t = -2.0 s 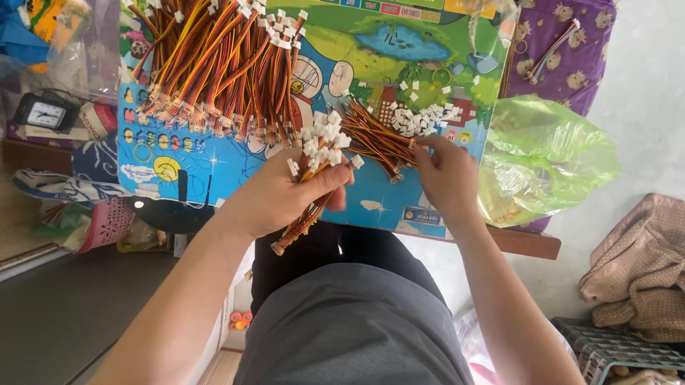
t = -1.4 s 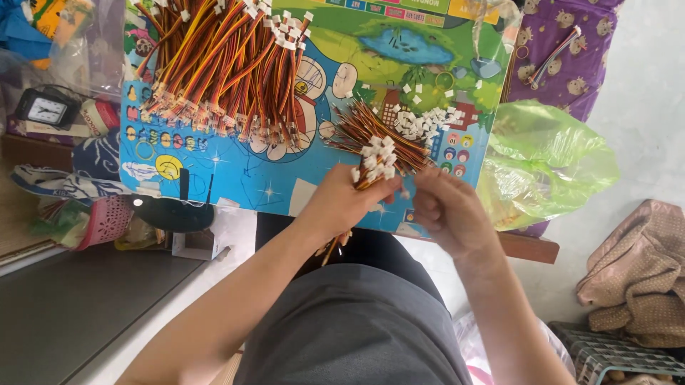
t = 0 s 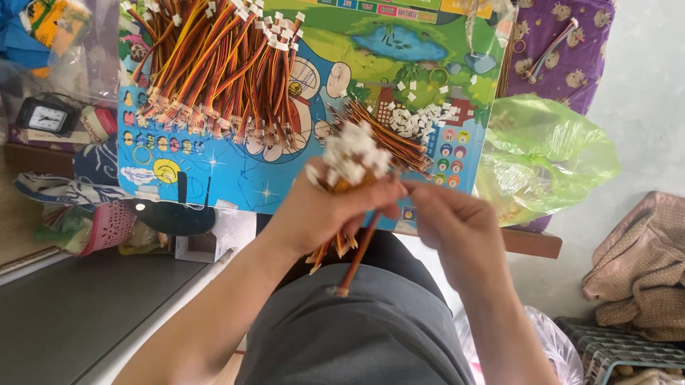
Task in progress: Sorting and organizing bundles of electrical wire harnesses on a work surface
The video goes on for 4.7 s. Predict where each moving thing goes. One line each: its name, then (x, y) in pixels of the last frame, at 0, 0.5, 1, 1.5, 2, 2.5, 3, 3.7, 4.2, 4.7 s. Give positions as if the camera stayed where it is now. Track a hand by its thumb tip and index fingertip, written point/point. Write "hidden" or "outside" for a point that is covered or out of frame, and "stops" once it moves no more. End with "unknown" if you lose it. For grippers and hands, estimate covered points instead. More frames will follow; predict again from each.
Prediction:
bundle of wire harnesses with white connectors: (345, 190) (345, 195) (356, 215) (355, 210) (351, 206) (352, 207) (368, 202) (362, 202) (345, 196) (325, 184)
single red-orange wire harness: (364, 244) (338, 237) (333, 255) (331, 253) (333, 250) (329, 247) (348, 224) (348, 226) hidden hidden
left hand: (396, 192)/(397, 192) (390, 197)/(377, 223) (400, 246)/(382, 256) (398, 242)/(387, 244) (393, 244)/(387, 242) (391, 244)/(380, 245) (393, 230)/(369, 242) (384, 227)/(359, 237) (371, 203)/(361, 222) (375, 186)/(355, 196)
right hand: (419, 193)/(401, 182) (420, 210)/(404, 176) (423, 201)/(414, 216) (412, 223)/(407, 212) (412, 228)/(407, 213) (409, 233)/(404, 218) (397, 231)/(400, 228) (389, 230)/(393, 226) (404, 191)/(402, 188) (423, 164)/(428, 166)

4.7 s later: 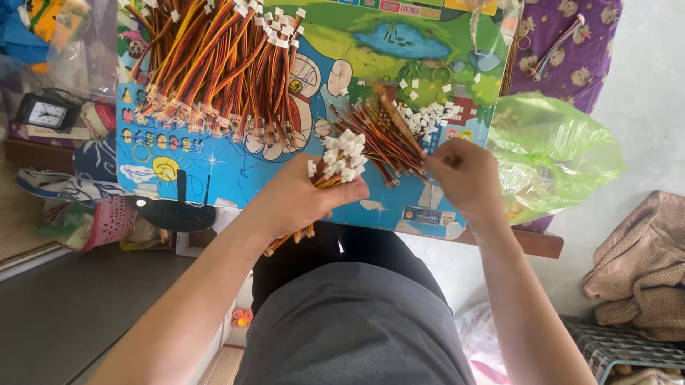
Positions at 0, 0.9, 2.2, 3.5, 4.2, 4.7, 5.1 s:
bundle of wire harnesses with white connectors: (324, 184) (312, 148) (313, 152) (343, 205) (345, 200) (348, 201) (348, 207)
single red-orange wire harness: (400, 123) (366, 174) (359, 194) (348, 253) (348, 253) (345, 254) (342, 258)
left hand: (375, 187)/(354, 197) (366, 123)/(356, 132) (366, 132)/(368, 141) (395, 208)/(379, 239) (399, 205)/(388, 223) (399, 210)/(385, 232) (393, 213)/(383, 241)
right hand: (425, 164)/(429, 165) (379, 239)/(379, 250) (369, 253)/(355, 243) (411, 195)/(397, 188) (416, 192)/(404, 196) (418, 196)/(407, 203) (411, 209)/(406, 204)

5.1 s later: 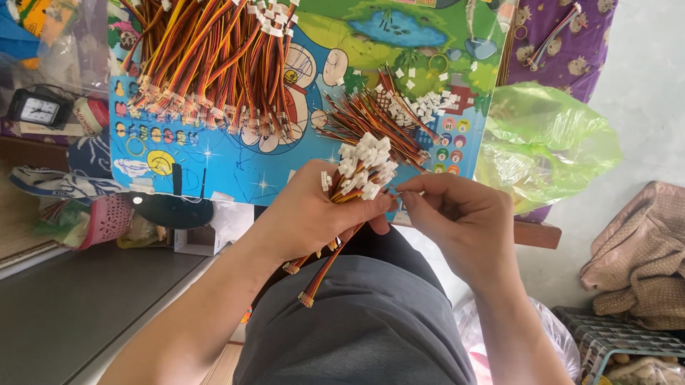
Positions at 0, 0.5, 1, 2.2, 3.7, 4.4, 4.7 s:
bundle of wire harnesses with white connectors: (345, 195) (342, 196) (340, 195) (340, 192) (277, 189) (310, 192) (320, 192)
single red-orange wire harness: (339, 246) (336, 257) (337, 252) (324, 244) (278, 227) (290, 241) (287, 243)
left hand: (390, 199)/(380, 228) (395, 215)/(382, 226) (393, 216)/(380, 221) (383, 221)/(379, 217) (316, 193)/(310, 197) (353, 228)/(344, 225) (358, 229)/(347, 229)
right hand: (408, 196)/(403, 191) (392, 192)/(393, 193) (395, 188)/(384, 193) (402, 216)/(386, 196) (316, 171)/(311, 168) (375, 218)/(370, 199) (378, 222)/(373, 204)

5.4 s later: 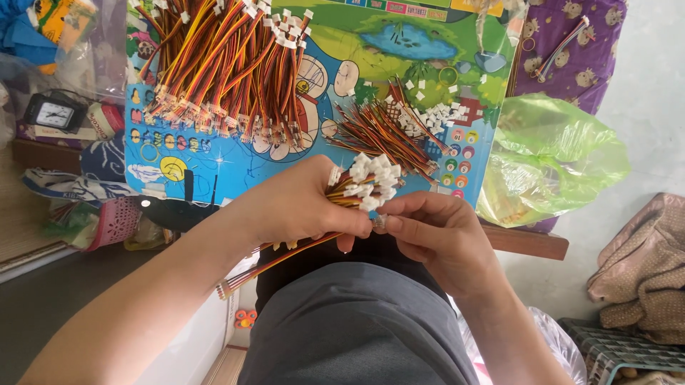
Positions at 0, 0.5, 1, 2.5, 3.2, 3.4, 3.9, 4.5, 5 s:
bundle of wire harnesses with white connectors: (342, 197) (353, 198) (353, 189) (318, 140) (352, 197) (343, 191) (353, 213) (352, 224) (353, 211)
single red-orange wire harness: (296, 250) (312, 250) (311, 227) hidden hidden hidden hidden hidden hidden
single red-orange wire harness: hidden hidden hidden (370, 145) (344, 244) (336, 233) (340, 249) (340, 259) (334, 250)
left hand: (378, 241)/(356, 246) (376, 222)/(359, 240) (366, 209)/(349, 223) (378, 131)/(353, 137) (409, 203)/(400, 214) (391, 193)/(382, 213) (398, 245)/(385, 249) (396, 262)/(385, 260) (388, 253)/(384, 252)
right hand: (389, 228)/(387, 213) (386, 211)/(390, 203) (377, 212)/(379, 206) (391, 223)/(375, 230) (426, 183)/(409, 186) (422, 214)/(406, 171) (417, 205)/(399, 208) (398, 236)/(390, 232) (409, 241)/(401, 227)

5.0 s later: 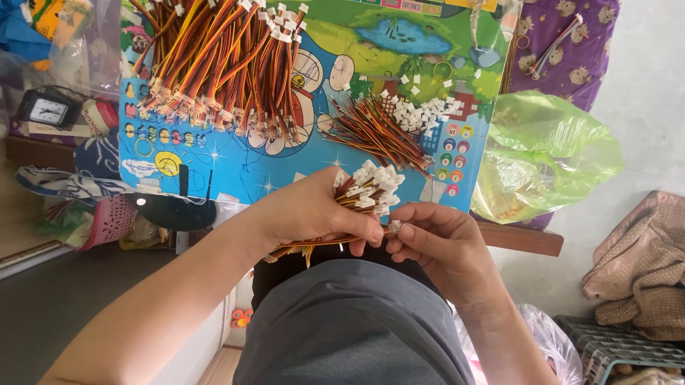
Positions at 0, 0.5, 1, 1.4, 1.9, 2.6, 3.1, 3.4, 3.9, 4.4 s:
bundle of wire harnesses with white connectors: (348, 201) (353, 200) (354, 199) (358, 195) (364, 186) (373, 193) (373, 192) (377, 191) (366, 181) (362, 173)
single red-orange wire harness: (330, 241) (328, 239) (329, 238) (328, 236) (332, 224) (349, 218) stops
left hand: (383, 242)/(379, 241) (382, 248)/(377, 246) (383, 247)/(378, 247) (385, 241)/(376, 243) (386, 231)/(373, 233) (386, 223)/(369, 227) (381, 213)/(366, 221) (385, 206)/(367, 215) (375, 206)/(356, 207) (385, 203)/(366, 207)
right hand: (404, 232)/(396, 219) (404, 232)/(398, 219) (408, 240)/(404, 226) (409, 230)/(401, 217) (403, 229)/(402, 216) (404, 225)/(409, 217) (398, 224)/(400, 220) (399, 211)/(400, 209) (395, 206)/(396, 199) (400, 203)/(396, 193)

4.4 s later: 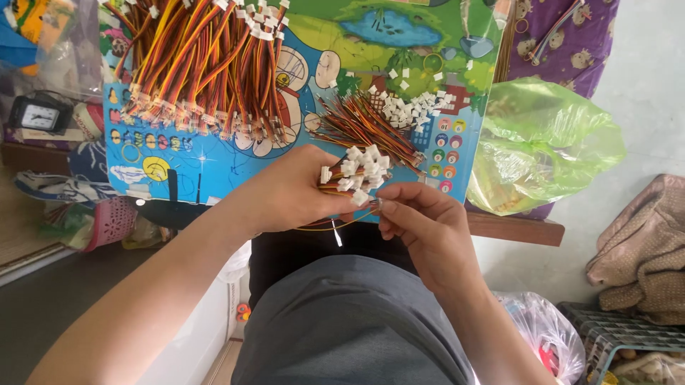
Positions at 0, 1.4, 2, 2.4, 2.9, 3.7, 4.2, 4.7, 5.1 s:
bundle of wire harnesses with white connectors: (342, 179) (338, 202) (344, 200) (355, 213) (347, 196) (340, 191) (343, 190) (338, 197) (337, 196)
left hand: (368, 210)/(348, 213) (351, 222)/(338, 212) (368, 225)/(341, 213) (344, 232)/(350, 214) (367, 226)/(345, 216) (359, 212)/(336, 206) (367, 211)/(341, 204) (364, 217)/(335, 213) (362, 223)/(338, 198)
right hand: (385, 207)/(382, 196) (388, 205)/(386, 194) (391, 206)/(386, 202) (390, 208)/(385, 204) (384, 213)/(386, 210) (383, 207)/(382, 204) (380, 205)/(385, 203) (375, 208)/(378, 207) (375, 206)/(377, 201)

